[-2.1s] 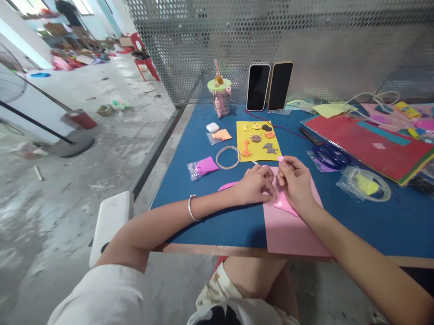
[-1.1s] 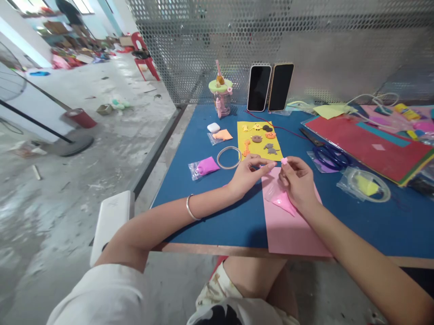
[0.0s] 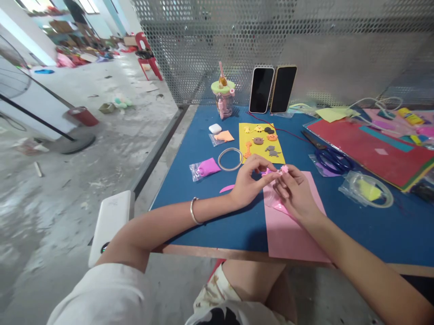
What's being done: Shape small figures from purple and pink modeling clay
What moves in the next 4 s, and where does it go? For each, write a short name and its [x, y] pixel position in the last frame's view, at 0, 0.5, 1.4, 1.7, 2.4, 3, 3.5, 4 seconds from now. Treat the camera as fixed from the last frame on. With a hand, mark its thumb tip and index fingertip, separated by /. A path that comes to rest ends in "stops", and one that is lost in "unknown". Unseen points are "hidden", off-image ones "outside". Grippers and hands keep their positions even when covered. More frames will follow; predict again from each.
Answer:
small pink clay piece: [284, 169] [281, 172] [281, 174] [280, 172] [286, 164] [286, 162] [279, 174] [273, 177]
left hand: [281, 176]/[275, 173] [281, 176]/[274, 174] [282, 179]/[274, 173] [280, 176]/[272, 170] [264, 182]/[270, 186] [273, 190]/[276, 188] [280, 180]/[278, 172] [276, 184]/[273, 181]
right hand: [281, 171]/[280, 173] [279, 174]/[278, 174] [278, 176]/[278, 173] [277, 174]/[277, 173] [282, 169]/[282, 167] [284, 167]/[283, 165] [278, 178]/[277, 178] [273, 181]/[274, 183]

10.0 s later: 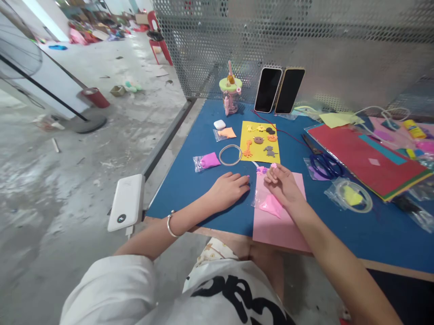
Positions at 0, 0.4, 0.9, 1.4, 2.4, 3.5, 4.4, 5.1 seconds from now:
small pink clay piece: [274, 165] [275, 166] [275, 167] [275, 167] [276, 167] [269, 171] stops
pink plastic sculpting tool: hidden [235, 180] [235, 180] [235, 180] [246, 177] [254, 173] [222, 182] [222, 182]
left hand: [247, 190]/[247, 189] [248, 190]/[245, 189] [246, 199]/[243, 197] [245, 199]/[246, 195] [247, 191]/[246, 190] [258, 173]/[256, 175] [266, 173]/[264, 176] [268, 176]/[265, 175]
right hand: [272, 169]/[275, 172] [274, 169]/[275, 171] [274, 170]/[276, 171] [273, 170]/[275, 172] [274, 169]/[276, 172] [269, 174]/[270, 172] [266, 174]/[266, 173] [266, 174]/[266, 172]

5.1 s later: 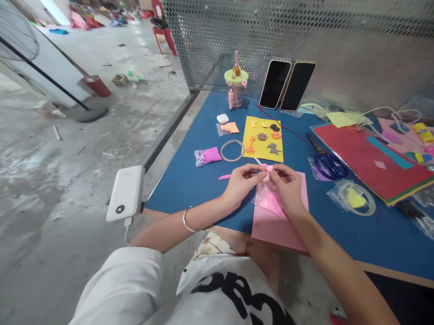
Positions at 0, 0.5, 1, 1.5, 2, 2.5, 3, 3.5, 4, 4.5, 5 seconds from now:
left hand: [271, 174]/[268, 172] [270, 173]/[267, 172] [268, 173]/[265, 171] [269, 176]/[268, 170] [268, 173]/[266, 170] [263, 168]/[262, 165] [261, 167]/[260, 163] [256, 179]/[254, 176] [255, 181]/[249, 179] [256, 178]/[253, 178] [261, 173]/[258, 174]
right hand: [269, 171]/[268, 169] [268, 171]/[268, 169] [266, 171]/[266, 170] [266, 172]/[266, 172] [266, 173]/[266, 173] [261, 175]/[260, 174] [267, 171]/[264, 170] [273, 169]/[269, 168] stops

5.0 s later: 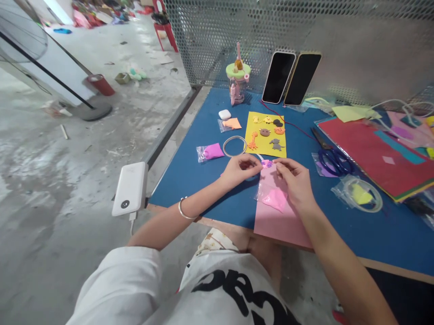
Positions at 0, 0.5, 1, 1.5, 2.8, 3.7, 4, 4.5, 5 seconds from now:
small pink clay piece: [273, 162] [263, 165] [263, 166] [263, 166] [264, 167] [277, 163] stops
right hand: [276, 164]/[274, 163] [268, 175]/[275, 158] [269, 172]/[277, 156] [269, 173]/[277, 156] [268, 172]/[276, 158] [282, 162]/[288, 153] [278, 165]/[280, 155] [279, 163]/[277, 152] [278, 162]/[276, 151]

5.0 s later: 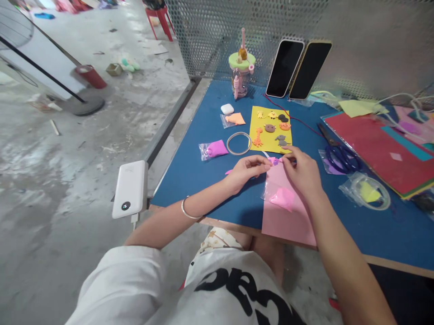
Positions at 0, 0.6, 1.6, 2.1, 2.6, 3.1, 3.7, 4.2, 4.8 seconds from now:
left hand: [273, 167]/[271, 167] [274, 168]/[272, 168] [270, 158]/[281, 148] [272, 159]/[283, 152] [270, 160]/[283, 151] [270, 161]/[283, 154] [284, 155]/[281, 151] [281, 151]/[279, 150] [274, 152]/[275, 152]
right hand: [285, 159]/[282, 148] [287, 162]/[281, 149] [288, 160]/[282, 147] [289, 160]/[284, 146] [289, 159]/[284, 146] [289, 160]/[284, 146] [289, 162]/[285, 152] [285, 162]/[281, 151] [267, 201]/[268, 176]

